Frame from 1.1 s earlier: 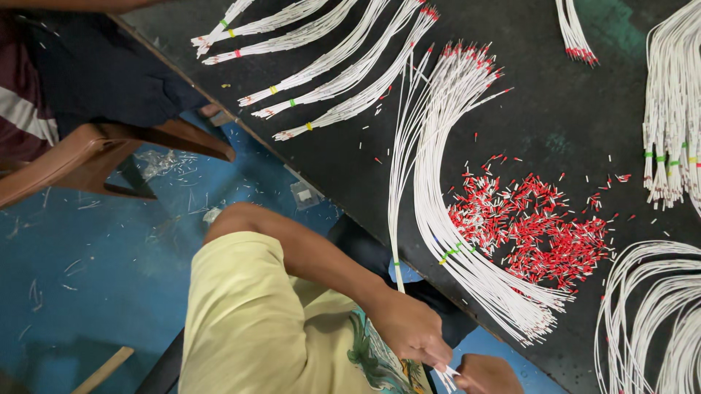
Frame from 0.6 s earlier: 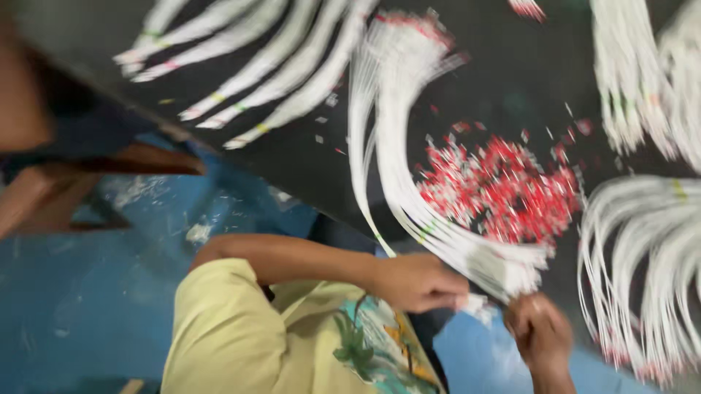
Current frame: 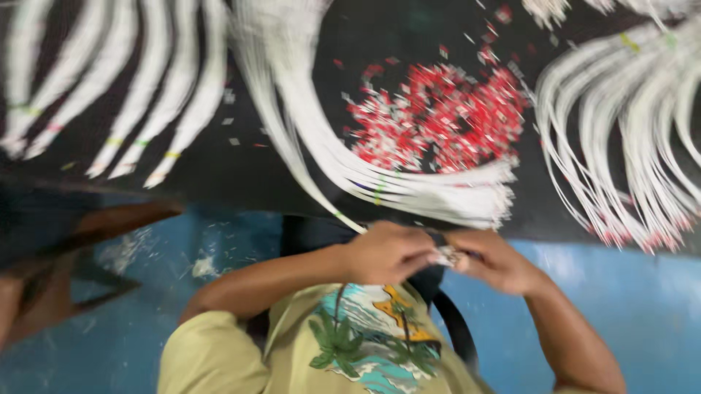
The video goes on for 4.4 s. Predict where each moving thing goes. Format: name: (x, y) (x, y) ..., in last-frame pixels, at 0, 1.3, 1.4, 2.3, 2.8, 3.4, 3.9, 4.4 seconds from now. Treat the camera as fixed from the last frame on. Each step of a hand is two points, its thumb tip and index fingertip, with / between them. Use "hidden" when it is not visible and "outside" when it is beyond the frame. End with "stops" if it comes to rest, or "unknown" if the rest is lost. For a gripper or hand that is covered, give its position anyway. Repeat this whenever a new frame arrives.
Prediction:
thin bundle of white wires with green band: (314, 194) (330, 214) (336, 215) (334, 214) (374, 234) (439, 165) (308, 176) (303, 173)
left hand: (432, 262)/(429, 255) (450, 297)/(446, 305) (458, 296)/(456, 305) (472, 258)/(472, 270) (560, 357)/(571, 349) (520, 349)/(524, 329) (430, 269)/(430, 263) (406, 222)/(409, 227)
right hand: (460, 262)/(455, 257) (545, 253)/(541, 275) (532, 240)/(529, 261) (530, 263)/(533, 245) (376, 243)/(378, 206) (408, 153)/(387, 97) (335, 156)/(312, 133) (482, 193)/(445, 195)

